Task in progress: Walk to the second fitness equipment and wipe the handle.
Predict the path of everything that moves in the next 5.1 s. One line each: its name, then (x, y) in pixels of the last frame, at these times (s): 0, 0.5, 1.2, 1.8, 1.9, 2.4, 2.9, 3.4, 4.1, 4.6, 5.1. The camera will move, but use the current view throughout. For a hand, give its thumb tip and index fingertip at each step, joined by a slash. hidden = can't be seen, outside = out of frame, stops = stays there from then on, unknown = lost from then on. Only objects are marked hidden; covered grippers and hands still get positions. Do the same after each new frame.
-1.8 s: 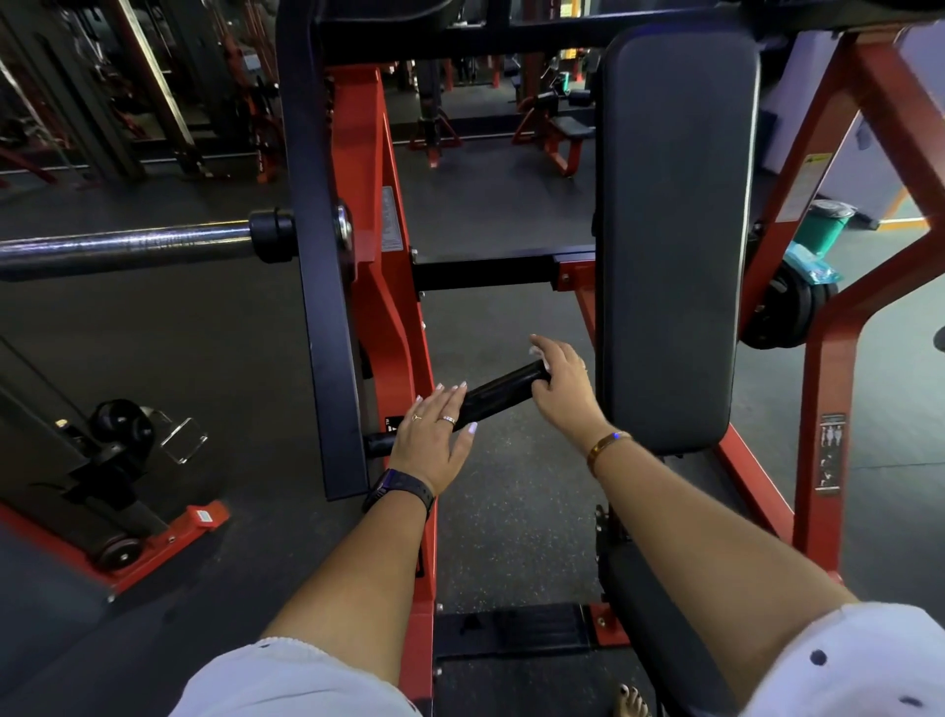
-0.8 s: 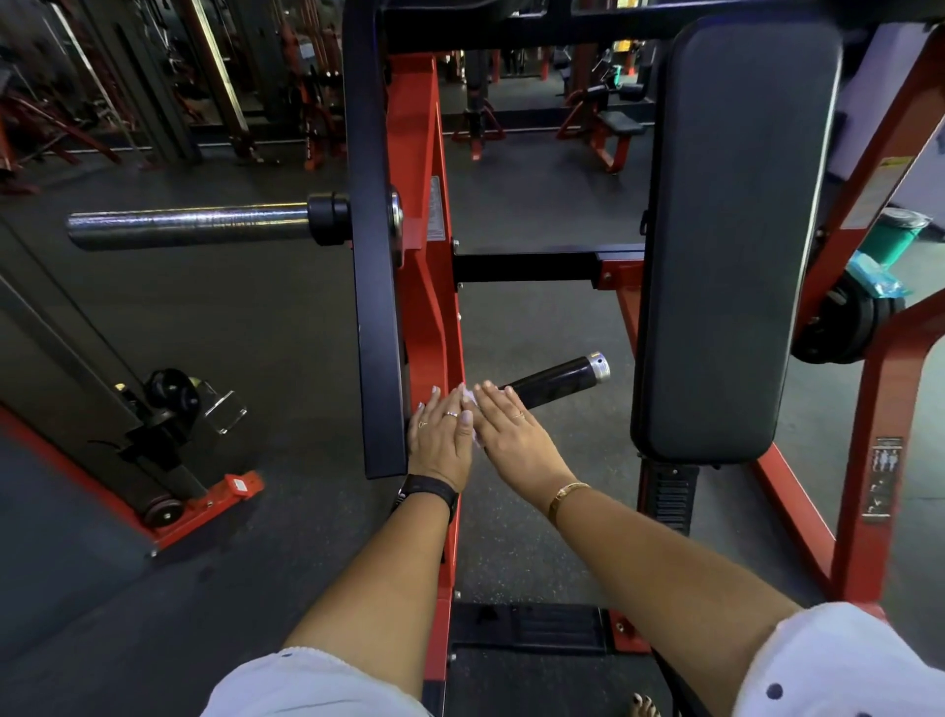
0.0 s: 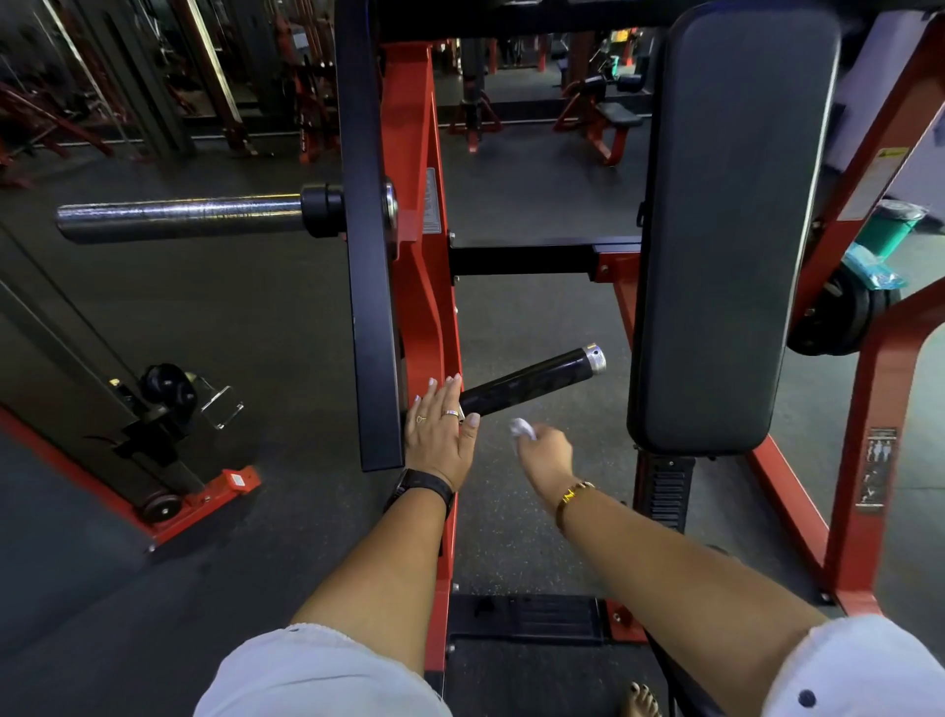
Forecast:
small white cleaning wipe: (521, 429) (528, 412) (571, 362) (524, 372) (562, 347) (500, 372) (498, 385) (511, 368) (558, 360) (587, 354) (605, 356)
left hand: (471, 406)/(452, 378) (492, 398)/(479, 374) (494, 397)/(481, 375) (460, 400)/(457, 379) (460, 402)/(458, 380) (468, 400)/(458, 379) (469, 402)/(458, 379) (469, 401)/(457, 378) (502, 408)/(485, 368) stops
right hand: (523, 430)/(516, 435) (540, 400)/(522, 394) (579, 393)/(579, 342) (575, 390)/(546, 354) (590, 382)/(576, 340) (526, 399)/(508, 373) (552, 418)/(511, 380) (547, 406)/(521, 365) (579, 388)/(553, 357) (597, 377)/(597, 338) (604, 372)/(594, 364)

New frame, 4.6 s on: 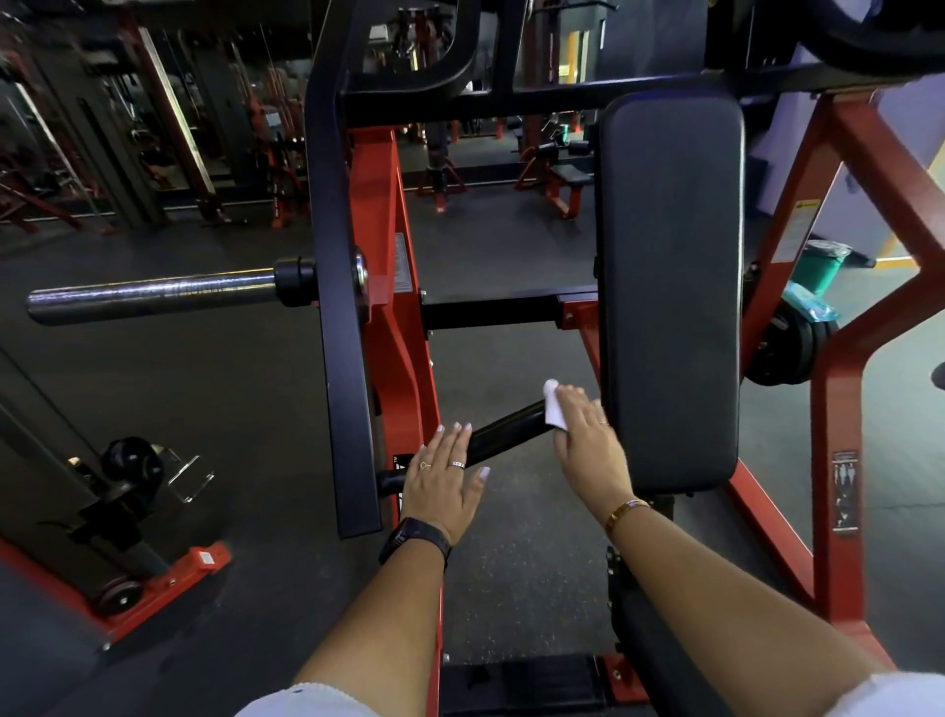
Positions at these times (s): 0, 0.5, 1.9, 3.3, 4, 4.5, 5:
small white cleaning wipe: (554, 402) (571, 403) (538, 392) (526, 405) (514, 403) (480, 419) (452, 445)
left hand: (481, 464)/(462, 424) (480, 458)/(463, 428) (475, 455)/(463, 437) (436, 481)/(434, 432) (452, 457)/(433, 434) (450, 464)/(431, 432) (440, 467)/(430, 427)
right hand: (565, 424)/(562, 387) (572, 419)/(562, 411) (554, 389)/(530, 391) (569, 440)/(532, 397) (558, 440)/(518, 400) (508, 451)/(471, 424) (488, 488)/(450, 455)

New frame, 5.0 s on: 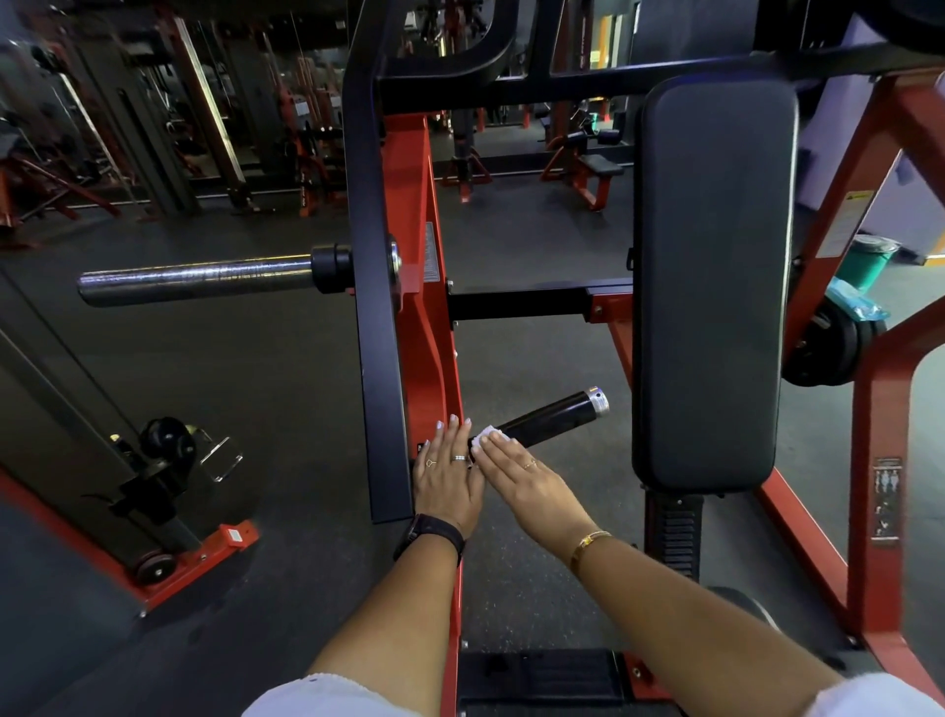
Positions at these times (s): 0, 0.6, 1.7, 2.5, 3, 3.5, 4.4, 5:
small white cleaning wipe: (484, 436) (503, 451) (600, 428) (505, 419) (487, 440) (554, 391) hidden hidden
left hand: (473, 457)/(462, 418) (474, 458)/(463, 418) (493, 456)/(487, 417) (478, 474)/(465, 421) (475, 481)/(464, 423) (474, 473)/(463, 416) (477, 465)/(462, 409) (469, 462)/(451, 409)
right hand: (520, 481)/(482, 445) (548, 485)/(504, 459) (602, 430)/(601, 399) (569, 439)/(526, 407) (543, 471)/(494, 439) (573, 422)/(558, 398) (554, 408)/(548, 401) (491, 466)/(472, 443)

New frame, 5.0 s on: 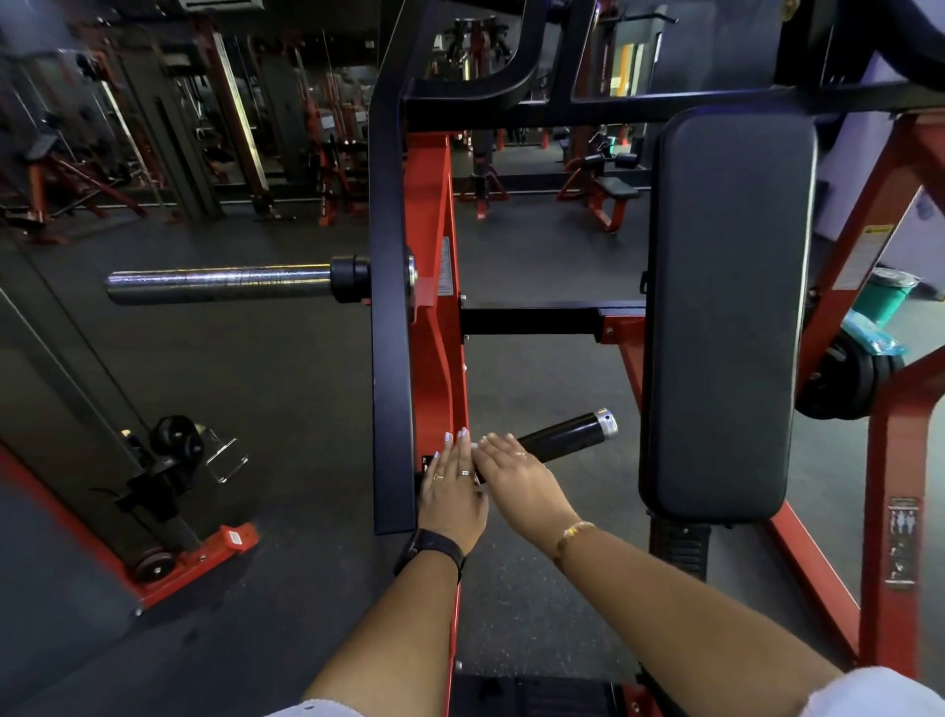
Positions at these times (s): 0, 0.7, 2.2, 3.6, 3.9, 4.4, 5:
left hand: (474, 477)/(458, 423) (484, 490)/(479, 441) (530, 472)/(534, 421) outside outside outside outside
right hand: (496, 483)/(478, 458) (579, 466)/(546, 424) (517, 482)/(498, 482) outside outside outside outside

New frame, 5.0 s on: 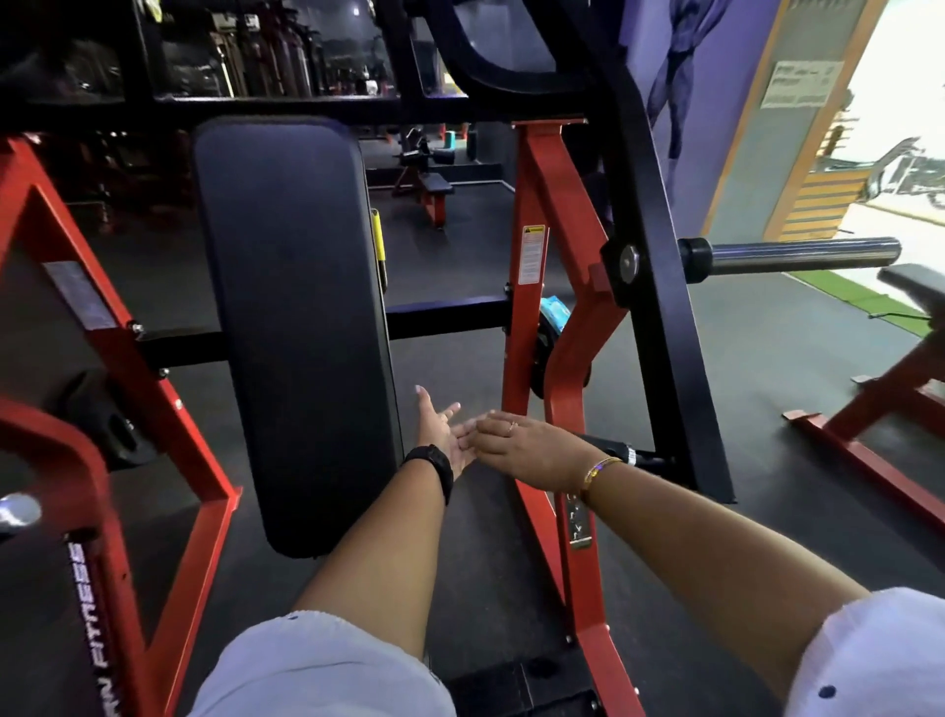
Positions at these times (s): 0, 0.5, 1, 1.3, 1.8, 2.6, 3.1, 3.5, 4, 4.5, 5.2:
small white cleaning wipe: hidden hidden (539, 441) (544, 435) (535, 426) (502, 412) (525, 411) (577, 412) (548, 415) (608, 444) (611, 425)
left hand: (421, 384)/(464, 406) (479, 392)/(493, 389) (503, 441)/(507, 393) (505, 439)/(503, 390) (506, 449)/(495, 386) (513, 450)/(493, 386) (517, 448)/(511, 390) (526, 449)/(531, 396) (521, 471)/(517, 419) (541, 442)/(530, 398) (503, 390)/(510, 382)
right hand: (510, 461)/(478, 450) (515, 458)/(485, 432) (547, 457)/(541, 411) (575, 445)/(552, 432) (556, 448)/(534, 437) (527, 439)/(505, 409) (557, 458)/(528, 424) (585, 461)/(561, 430) (579, 443)/(556, 407) (641, 503)/(603, 452) (624, 432)/(615, 433)

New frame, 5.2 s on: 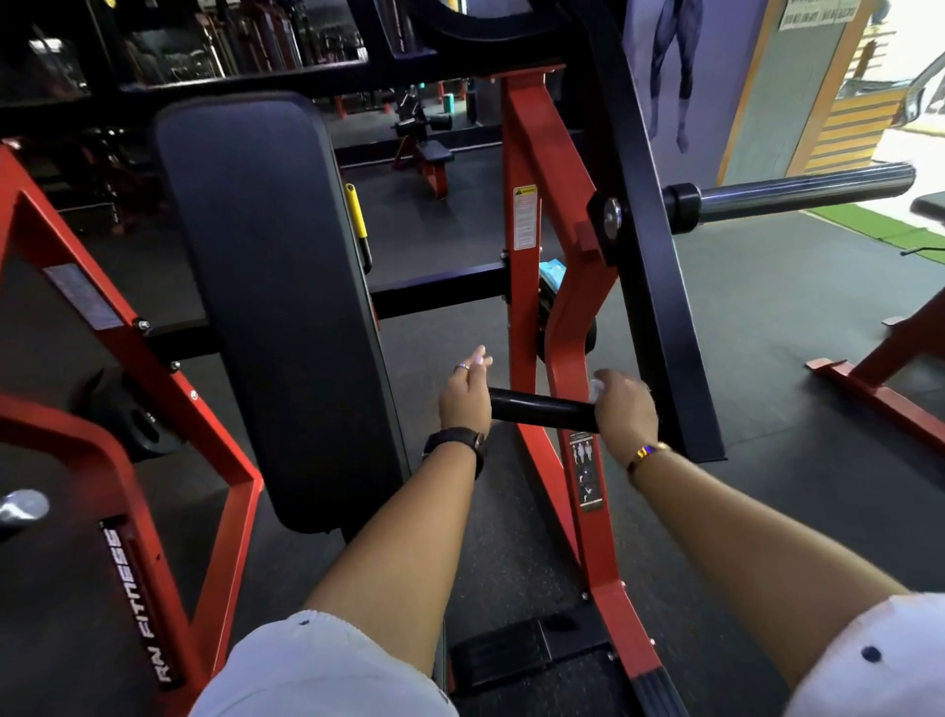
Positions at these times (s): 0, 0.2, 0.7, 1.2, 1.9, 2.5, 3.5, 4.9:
small white cleaning wipe: (596, 389) (560, 385) (463, 375) (494, 373) (534, 370) (526, 387) (497, 376) hidden
left hand: (478, 361)/(488, 352) (451, 356)/(468, 354) (415, 370)/(474, 375) (461, 372)/(490, 379) (485, 399)/(475, 364) (482, 427)/(476, 365) (475, 422)/(469, 362) (503, 429)/(514, 371)
right hand: (609, 395)/(601, 397) (528, 385)/(516, 383) (480, 406)/(453, 399) (544, 446)/(540, 450) (536, 395)/(526, 367) (529, 391)/(524, 387) (509, 393)/(492, 375) (613, 429)/(606, 379)

